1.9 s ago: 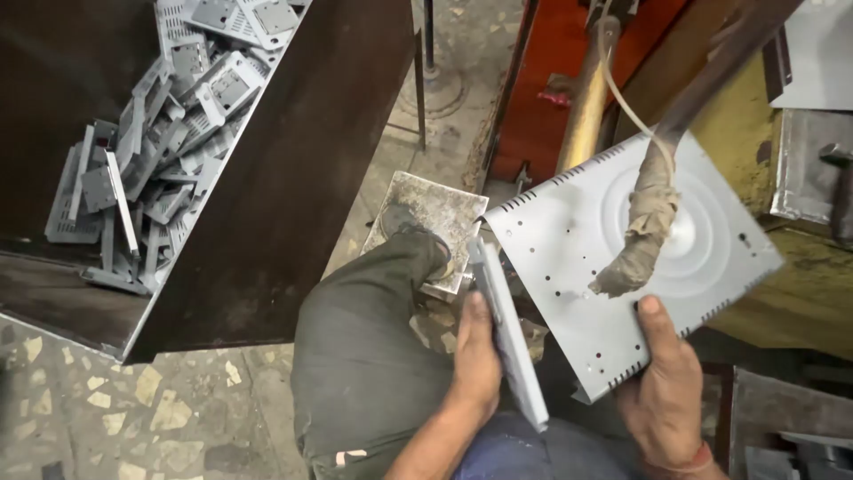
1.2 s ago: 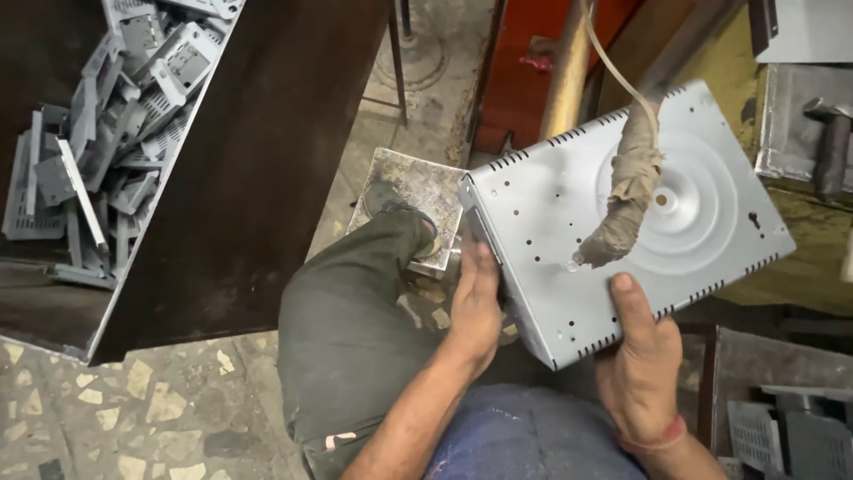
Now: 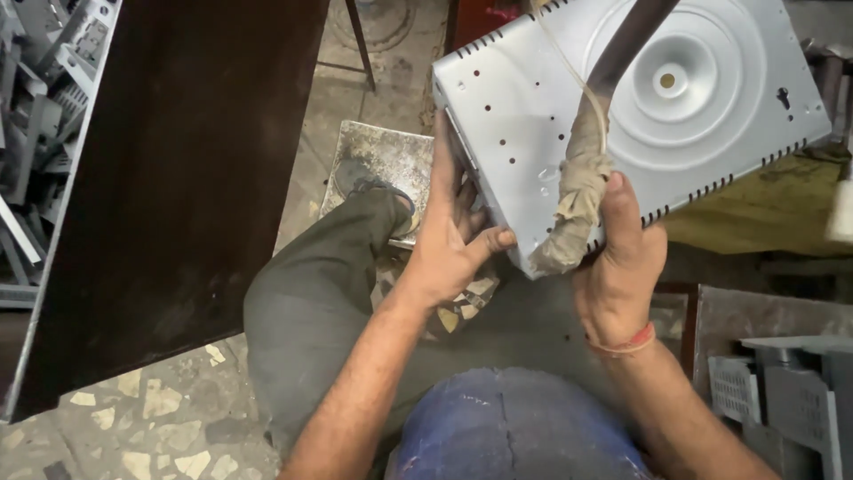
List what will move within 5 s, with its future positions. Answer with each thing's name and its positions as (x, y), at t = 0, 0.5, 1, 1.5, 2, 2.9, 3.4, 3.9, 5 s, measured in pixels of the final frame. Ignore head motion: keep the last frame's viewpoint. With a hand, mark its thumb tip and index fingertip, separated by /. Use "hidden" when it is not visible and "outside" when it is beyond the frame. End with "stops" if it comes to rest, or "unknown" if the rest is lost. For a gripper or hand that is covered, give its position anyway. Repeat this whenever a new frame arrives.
large grey metal chassis panel with circular embossing: (626, 120) (605, 104) (631, 109) (644, 109) (615, 98) (529, 109) (534, 154) (538, 201) (665, 227)
small grey vented metal end plate: (477, 184) (469, 224) hidden hidden hidden (464, 267) (486, 282) (475, 234) (494, 233)
left hand: (518, 240)/(437, 118) (516, 259)/(424, 154) (480, 251)/(486, 206) (514, 257)/(521, 219) (487, 255)/(483, 207) (393, 245)/(379, 176) (427, 245)/(402, 179) (507, 228)/(471, 144) (527, 288)/(523, 174)
right hand: (622, 181)/(594, 167) (650, 160)/(641, 121) (750, 115)/(720, 105) (751, 89)/(703, 71) (683, 103)/(648, 76) (628, 129)/(589, 114) (623, 192)/(587, 182) (572, 217)/(597, 128) (573, 289)/(590, 228)

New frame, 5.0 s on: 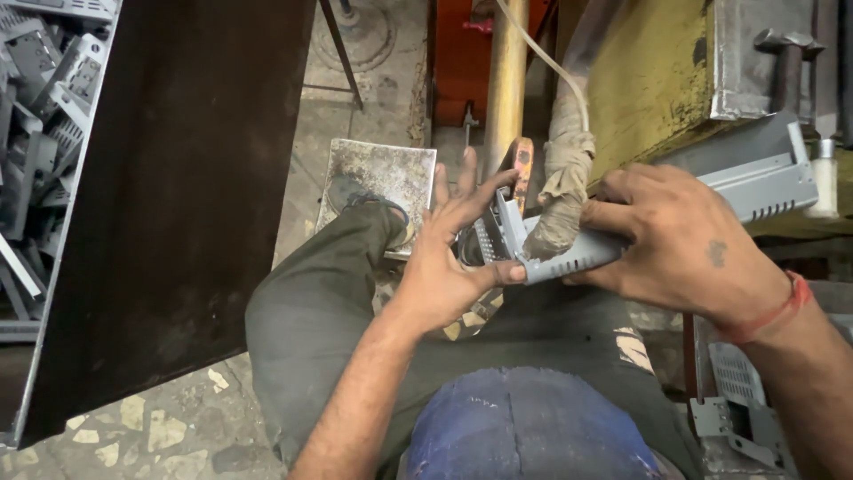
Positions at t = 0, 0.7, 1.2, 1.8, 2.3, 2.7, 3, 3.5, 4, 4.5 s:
large grey metal chassis panel with circular embossing: (660, 213) (673, 176) (637, 277) (431, 330) (392, 165) (399, 151) (401, 152) (412, 151) (458, 289) outside
small grey vented metal end plate: (493, 233) (506, 219) (481, 301) (579, 345) hidden hidden hidden (556, 217) (572, 305) outside
left hand: (530, 285)/(516, 174) (506, 224)/(508, 160) (387, 250)/(391, 199) (501, 337)/(470, 326) (500, 197)/(470, 179) (502, 186)/(478, 164) (503, 191)/(474, 175) (516, 182)/(481, 170) (492, 258)/(473, 264) (359, 305)/(366, 300)
right hand: (576, 282)/(587, 220) (610, 259)/(587, 193) (612, 352)/(579, 275) (559, 413)/(571, 275) (527, 260)/(539, 219) (522, 253)/(541, 202) (560, 226)/(560, 198) (555, 219)/(563, 192) (576, 263)/(571, 271) outside

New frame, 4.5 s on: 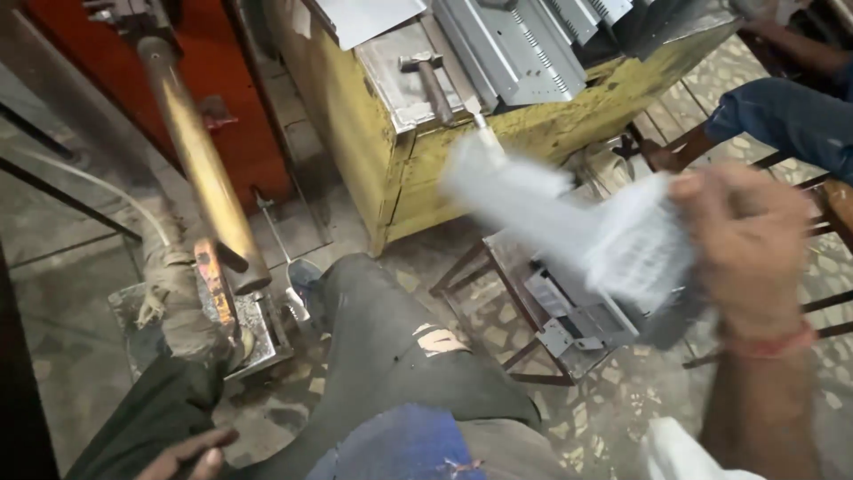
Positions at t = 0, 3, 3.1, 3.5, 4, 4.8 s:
large grey metal chassis panel with circular embossing: hidden hidden hidden (264, 265) (281, 280) (257, 286)
small grey vented metal end plate: hidden outside outside outside (253, 402) (212, 396)
left hand: (215, 450)/(225, 437) outside outside outside (155, 418)/(210, 371) (121, 400)/(141, 347)

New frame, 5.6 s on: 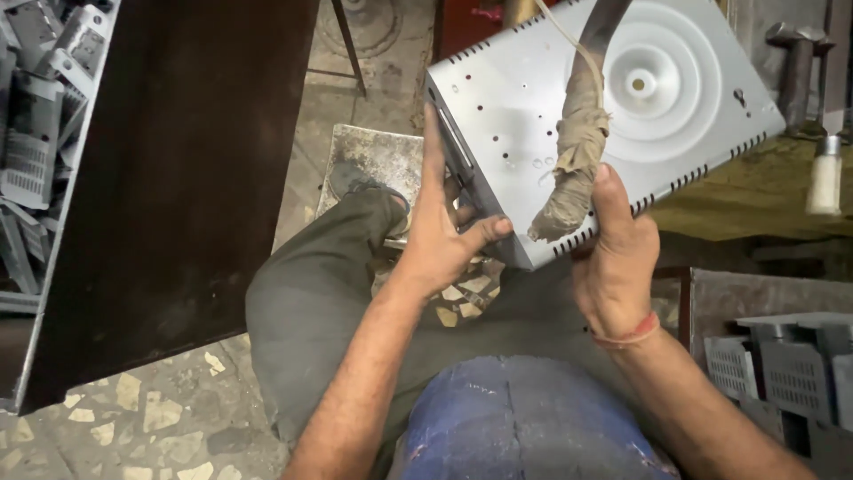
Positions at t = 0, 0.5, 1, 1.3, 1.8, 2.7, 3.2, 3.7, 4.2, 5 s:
large grey metal chassis panel with circular embossing: (602, 123) (605, 93) (586, 128) (631, 103) (612, 103) (590, 93) (565, 112) (535, 111) (517, 114) (627, 218)
small grey vented metal end plate: (472, 180) (462, 160) hidden hidden hidden (528, 275) (485, 263) (478, 248) (470, 233) (484, 224)
left hand: (517, 228)/(425, 109) (512, 217)/(421, 106) (442, 210)/(412, 142) (494, 245)/(499, 182) (501, 250)/(506, 196) (450, 254)/(443, 208) (411, 238)/(415, 186) (388, 218)/(382, 159) (413, 210)/(393, 144) (517, 261)/(500, 156)
right hand: (608, 176)/(578, 175) (610, 164)/(577, 157) (669, 164)/(630, 148) (728, 107)/(687, 98) (707, 72)/(668, 65) (674, 111)/(613, 86) (653, 133)/(614, 120) (625, 142)/(602, 148) (603, 172)/(570, 161) (555, 289)/(562, 193)

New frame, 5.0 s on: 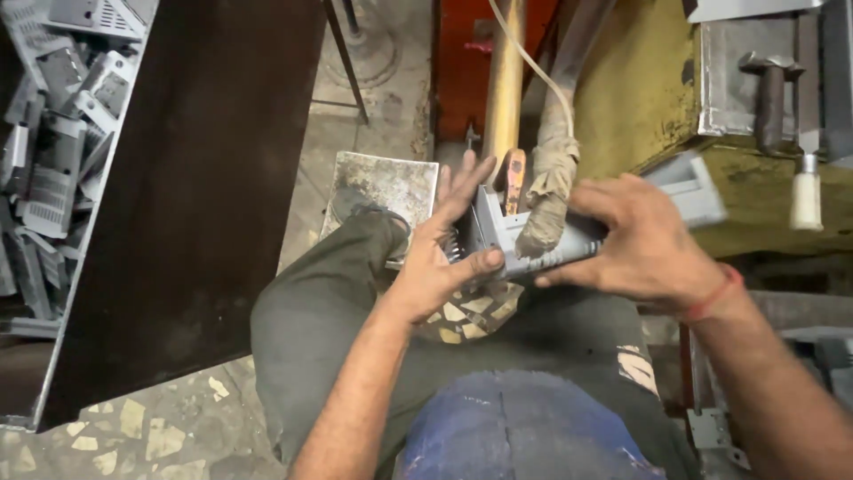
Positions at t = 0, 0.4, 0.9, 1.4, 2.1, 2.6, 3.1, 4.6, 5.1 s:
large grey metal chassis panel with circular embossing: (606, 224) (641, 220) (649, 204) (641, 199) (628, 210) (619, 193) (633, 257) (415, 181) (413, 164)
small grey vented metal end plate: (477, 233) (492, 233) (498, 227) (505, 239) (505, 248) (493, 229) (486, 269) hidden hidden
left hand: (506, 265)/(488, 172) (522, 273)/(516, 183) (518, 270)/(514, 176) (509, 249)/(507, 178) (505, 232)/(504, 183) (494, 222)/(484, 165) (452, 263)/(444, 200) (497, 212)/(480, 198) (503, 192)/(481, 179)
right hand: (546, 294)/(548, 204) (573, 287)/(577, 216) (585, 273)/(574, 208) (596, 280)/(588, 216) (587, 285)/(571, 225) (586, 261)/(575, 210) (579, 324)/(580, 254) (521, 276)/(545, 218) (531, 241)/(543, 197)

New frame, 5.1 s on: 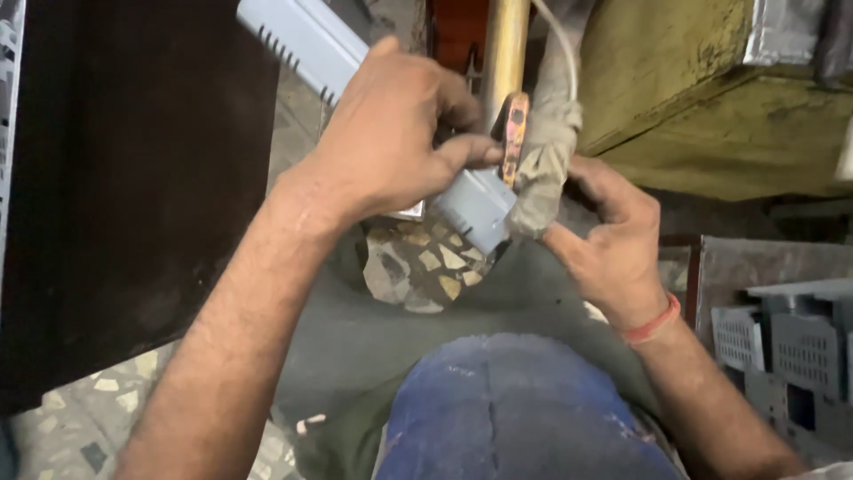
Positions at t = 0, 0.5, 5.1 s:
right hand: (528, 216)/(545, 161) (549, 195)/(548, 164) (799, 106)/(802, 50)

